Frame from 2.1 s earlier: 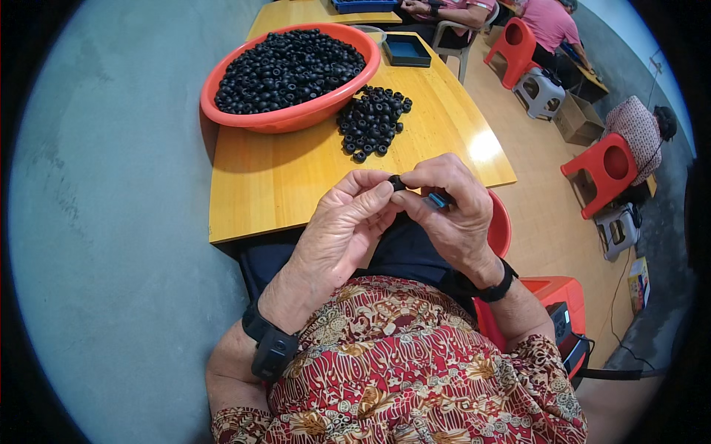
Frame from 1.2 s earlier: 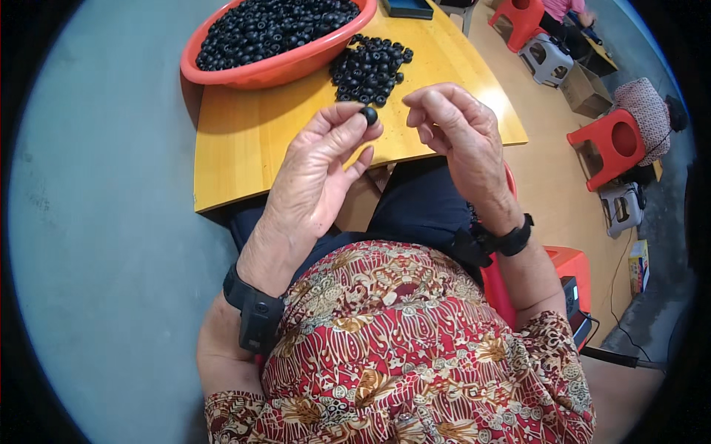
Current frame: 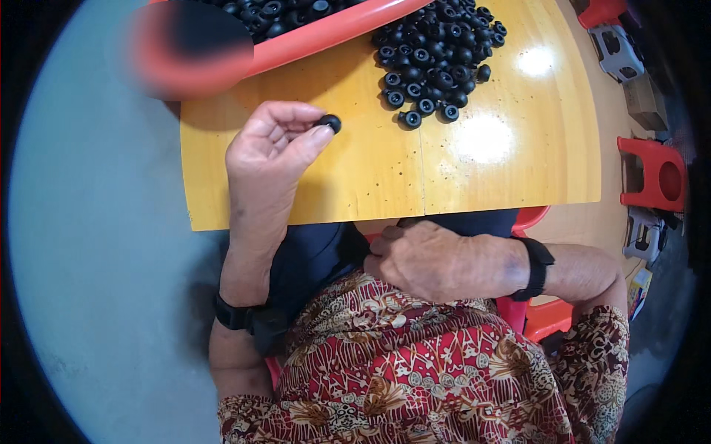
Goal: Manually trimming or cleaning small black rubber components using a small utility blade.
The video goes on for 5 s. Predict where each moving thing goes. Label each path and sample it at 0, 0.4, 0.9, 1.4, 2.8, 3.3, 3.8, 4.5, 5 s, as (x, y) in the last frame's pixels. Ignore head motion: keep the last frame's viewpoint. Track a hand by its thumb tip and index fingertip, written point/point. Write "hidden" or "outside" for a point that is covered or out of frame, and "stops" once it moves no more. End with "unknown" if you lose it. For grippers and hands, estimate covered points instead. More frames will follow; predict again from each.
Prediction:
small black rubber component: (330, 123) (334, 111) (310, 106) stops
left hand: (320, 129)/(313, 112) (329, 117)/(323, 104) (289, 199)/(292, 196) (285, 235)/(288, 228) (282, 310)/(280, 297) (287, 193)/(292, 177) (385, 137)/(395, 126) (413, 158)/(423, 149) (428, 160)/(438, 150)
right hand: (393, 275)/(393, 264) (402, 265)/(392, 254) (406, 277)/(397, 265) (408, 272)/(388, 254) (411, 246)/(401, 233) (397, 279)/(381, 263) (375, 271)/(375, 269) (366, 271)/(363, 272) (367, 265)/(362, 267)

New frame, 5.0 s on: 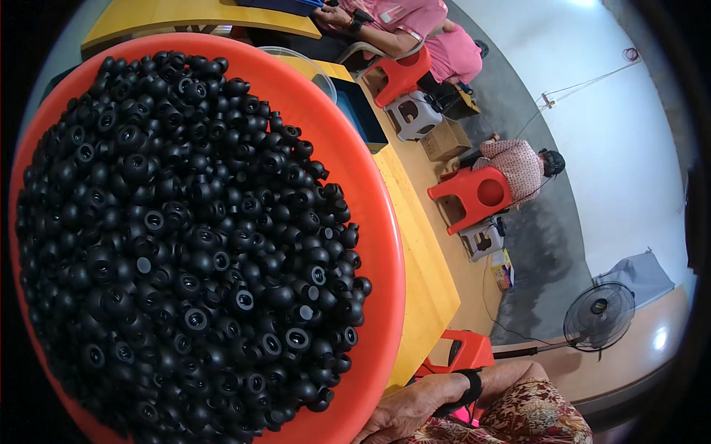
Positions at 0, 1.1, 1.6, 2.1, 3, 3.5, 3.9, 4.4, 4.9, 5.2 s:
blue-handled utility knife: hidden hidden hidden outside outside (405, 392) (427, 358) (457, 391) (469, 399) (470, 391)
small black rubber component: (289, 415) (289, 415) (289, 415) (289, 415) (289, 415) (289, 415) (273, 399) (410, 412) (458, 420) (458, 421)
left hand: (295, 322)/(298, 309) (247, 397)/(246, 384) outside/(228, 442) outside/(214, 438) outside (383, 401)/(365, 390) (271, 399)/(264, 388) (404, 417)/(394, 401) (450, 424)/(447, 409) (449, 427)/(446, 411)
right hand: outside outside outside (357, 443)/outside (397, 429)/(370, 428) (413, 403)/(387, 394) (440, 358)/(409, 364) (457, 396)/(443, 403) (481, 397)/(456, 405) (479, 391)/(458, 391)

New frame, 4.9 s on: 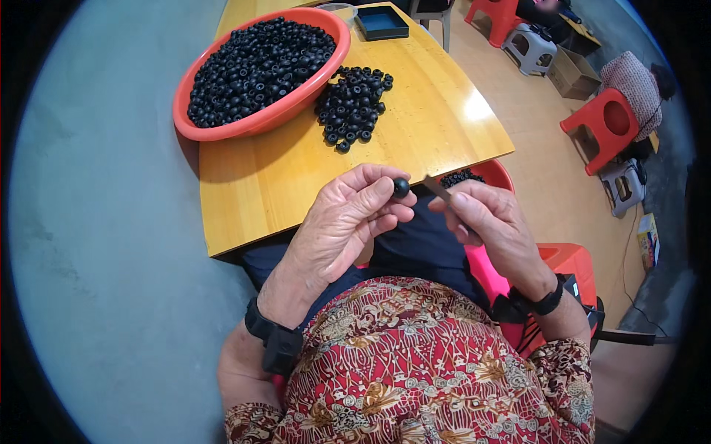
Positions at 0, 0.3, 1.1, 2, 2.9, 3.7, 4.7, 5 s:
blue-handled utility knife: (450, 199) (454, 187) (446, 189) (450, 200) (440, 210) (432, 213) (458, 188) (455, 189)
small black rubber component: (400, 188) (404, 197) (407, 194) (425, 192) (430, 196) (421, 195) (419, 194) (405, 196)
left hand: (382, 181)/(397, 177) (385, 192)/(400, 184) (389, 195)/(404, 183) (408, 196)/(418, 182) (418, 204)/(419, 184) (410, 205)/(408, 187) (407, 199)/(410, 182) (389, 196)/(398, 183)
right hand: (462, 193)/(438, 211) (458, 181)/(441, 188) (447, 201)/(450, 194) (455, 208)/(466, 199) (445, 220)/(456, 202) (447, 223)/(449, 206) (455, 195)/(466, 181) (451, 196)/(462, 183)

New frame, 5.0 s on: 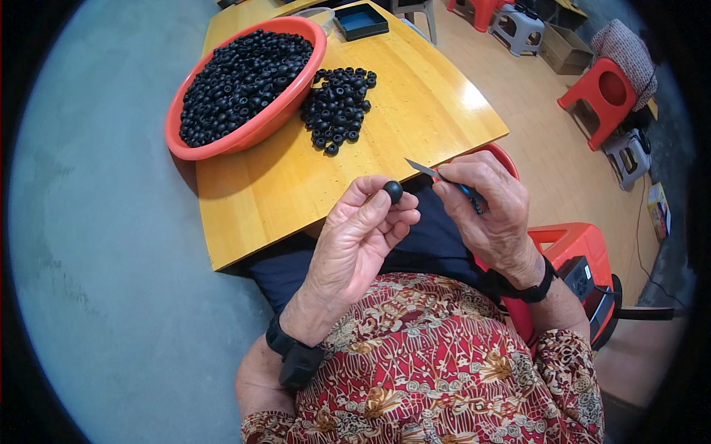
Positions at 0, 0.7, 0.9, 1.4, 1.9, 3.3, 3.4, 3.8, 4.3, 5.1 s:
blue-handled utility knife: (443, 179) (439, 186) (439, 186) (440, 186) (434, 194) (412, 217) (411, 216) (448, 168) (411, 223) (407, 233)
small black rubber component: (392, 192) (382, 195) (380, 195) (387, 201) (387, 201) (394, 208) (393, 208) (386, 205) (394, 205) (393, 205)
left hand: (376, 194)/(385, 179) (363, 200)/(379, 184) (362, 199)/(378, 185) (367, 203)/(381, 190) (371, 205)/(380, 194) (382, 219)/(387, 207) (383, 220)/(388, 209) (376, 205)/(376, 200) (385, 217)/(383, 198) (378, 207)/(384, 199)
right hand: (441, 187)/(449, 172) (436, 197)/(445, 183) (438, 194)/(445, 181) (439, 195)/(444, 182) (434, 203)/(440, 191) (435, 226)/(426, 205) (435, 222)/(426, 202) (453, 179)/(458, 164) (417, 225)/(407, 199) (415, 235)/(405, 203)

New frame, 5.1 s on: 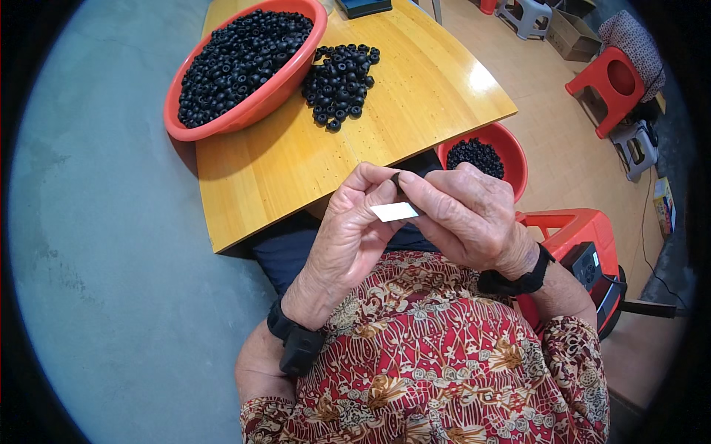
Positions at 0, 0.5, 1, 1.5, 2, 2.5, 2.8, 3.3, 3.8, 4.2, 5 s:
blue-handled utility knife: (412, 210) (427, 194) (425, 195) (430, 210) (426, 220) (426, 206) (436, 204) (428, 219) (435, 204) (427, 216) (427, 206)
left hand: (382, 182)/(388, 174) (377, 187)/(383, 174) (392, 197)/(386, 177) (391, 184)/(390, 179) (395, 188)/(393, 179) (394, 191)/(390, 176) (396, 198)/(389, 178) (393, 191)/(392, 178) stops
right hand: (420, 213)/(409, 178) (424, 201)/(422, 170) (422, 202)/(418, 172) (431, 204)/(426, 180) (434, 203)/(425, 184) (428, 203)/(421, 174) (426, 201)/(427, 176) (432, 204)/(423, 180) (429, 202)/(427, 174) (432, 201)/(421, 178) (426, 201)/(418, 175)

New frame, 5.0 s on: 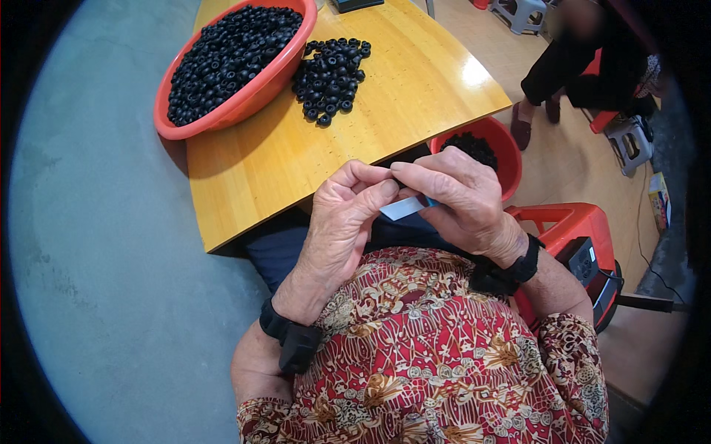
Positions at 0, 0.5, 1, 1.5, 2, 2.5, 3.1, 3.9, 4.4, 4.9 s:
blue-handled utility knife: (419, 202) (529, 89) (539, 96) (490, 112) (427, 111) (428, 105) (419, 129) (413, 165) (412, 176) (418, 164)
small black rubber component: (345, 105) (345, 105) (345, 105) (345, 104) (343, 110) (352, 114) (372, 123) hidden hidden (371, 168)
left hand: (386, 182)/(386, 172) (329, 142)/(336, 139) (320, 112)/(316, 110) (345, 109)/(345, 102) (342, 113)/(343, 106) (342, 115)/(345, 107) (375, 122)/(371, 104) (376, 174)/(384, 153) (384, 185)/(388, 168) (371, 167)/(384, 158)
right hand: (418, 196)/(409, 170) (519, 87)/(526, 76) (519, 83)/(526, 74) (473, 104)/(475, 96) (416, 113)/(416, 106) (418, 110)/(415, 106) (396, 137)/(388, 116) (397, 188)/(386, 153) (400, 199)/(385, 168) (397, 182)/(397, 152)

